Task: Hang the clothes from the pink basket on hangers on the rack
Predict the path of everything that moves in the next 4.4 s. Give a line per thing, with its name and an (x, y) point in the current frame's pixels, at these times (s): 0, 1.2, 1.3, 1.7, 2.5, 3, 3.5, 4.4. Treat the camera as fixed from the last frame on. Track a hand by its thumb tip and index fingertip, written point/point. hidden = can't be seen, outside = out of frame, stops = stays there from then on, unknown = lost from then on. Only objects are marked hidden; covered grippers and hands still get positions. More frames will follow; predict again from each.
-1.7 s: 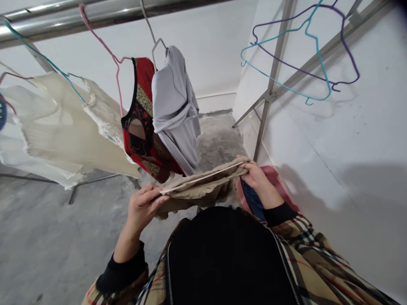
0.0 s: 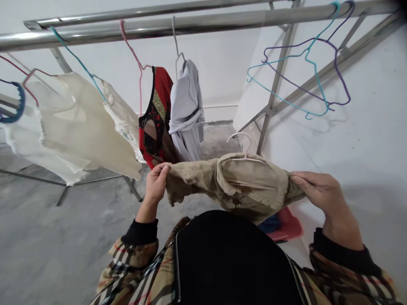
khaki short-sleeved shirt: (235, 186) (238, 193) (235, 193) (234, 194) (256, 178) (231, 102) (221, 104) (221, 104)
pale pink hanger: (246, 161) (239, 178) (234, 177) (233, 177) (265, 113) (236, 37) (228, 38) hidden
blue blouse: (270, 224) (270, 224) (270, 224) (270, 224) (270, 224) (270, 224) (270, 224) (259, 199)
left hand: (168, 166)/(171, 165) (201, 176)/(208, 172) (199, 175)/(205, 170) (201, 175)/(206, 172) (197, 172)/(199, 165) (198, 180)/(200, 176) (221, 187)/(222, 184) (239, 198)/(232, 199)
right hand: (290, 177)/(284, 177) (285, 184)/(280, 191) (285, 184)/(279, 189) (295, 188)/(277, 182) (333, 160)/(320, 165) (254, 88)/(250, 96) (236, 162)/(238, 150) (270, 208)/(267, 205)

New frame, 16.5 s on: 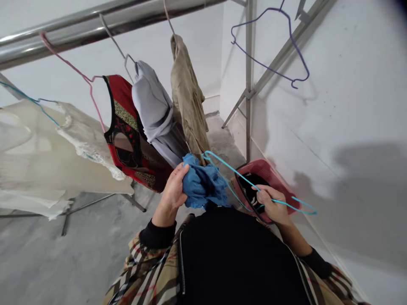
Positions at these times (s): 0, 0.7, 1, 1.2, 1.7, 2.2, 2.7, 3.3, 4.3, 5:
blue blouse: (203, 185) (204, 182) (216, 194) (213, 192) (209, 189) (215, 187) (216, 193) (226, 193) (240, 190) (244, 183)
turquoise hanger: (251, 186) (235, 194) (233, 183) (228, 174) (235, 174) (210, 172) (215, 176) (229, 176) (244, 166) (240, 148)
left hand: (191, 165)/(192, 164) (221, 191)/(220, 190) (207, 182)/(211, 173) (202, 177)/(206, 169) (197, 180)/(200, 170) (180, 180)/(182, 173) (189, 181)/(190, 176) (175, 180)/(179, 174) (202, 169)/(206, 163) (200, 152)/(198, 144)
right hand: (259, 192)/(250, 191) (232, 183)/(229, 192) (234, 176)/(232, 178) (248, 176)/(247, 171) (230, 177)/(229, 177) (251, 167)/(247, 162) (246, 182)/(236, 178) (267, 184)/(261, 179) (287, 169)/(278, 159) (310, 174)/(304, 175)

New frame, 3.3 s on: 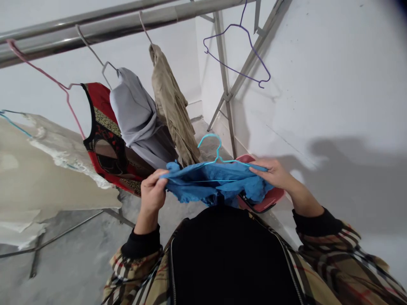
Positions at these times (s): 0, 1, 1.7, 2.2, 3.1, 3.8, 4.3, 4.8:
blue blouse: (216, 183) (228, 178) (230, 170) (262, 149) (216, 118) (217, 109) (212, 106) (211, 110)
turquoise hanger: (217, 168) (229, 156) (223, 141) (281, 87) (212, 69) (205, 62) stops
left hand: (166, 177)/(169, 172) (191, 165)/(194, 159) (187, 148)/(185, 142) (189, 161)/(184, 149) (192, 176)/(191, 170) (219, 121)/(201, 111) (217, 114)/(216, 109) unknown
right hand: (250, 169)/(245, 167) (263, 151)/(255, 145) (280, 153)/(277, 155) (346, 116)/(340, 125) (236, 79)/(235, 88) (247, 97)/(246, 84) (220, 118)/(220, 117) (227, 109)/(232, 113)

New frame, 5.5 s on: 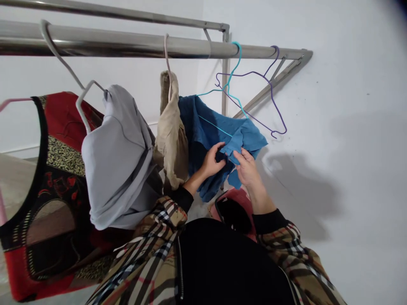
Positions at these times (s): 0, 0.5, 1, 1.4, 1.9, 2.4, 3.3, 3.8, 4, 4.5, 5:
left hand: (228, 155)/(226, 145) (221, 149)/(220, 153) (210, 148)/(209, 148) (199, 135)/(200, 142) (210, 139)/(212, 144) (213, 141)/(212, 144) (208, 139)/(208, 141) (211, 140)/(211, 141) (212, 140)/(212, 142) (211, 141)/(212, 140) (211, 141)/(210, 139)
right hand: (234, 151)/(231, 146) (222, 151)/(214, 132) (217, 147)/(216, 150) (215, 145)/(215, 145) (214, 137)/(212, 137) (216, 136)/(211, 132) (217, 135)/(211, 131) (216, 134)/(210, 130) (215, 134)/(209, 130) stops

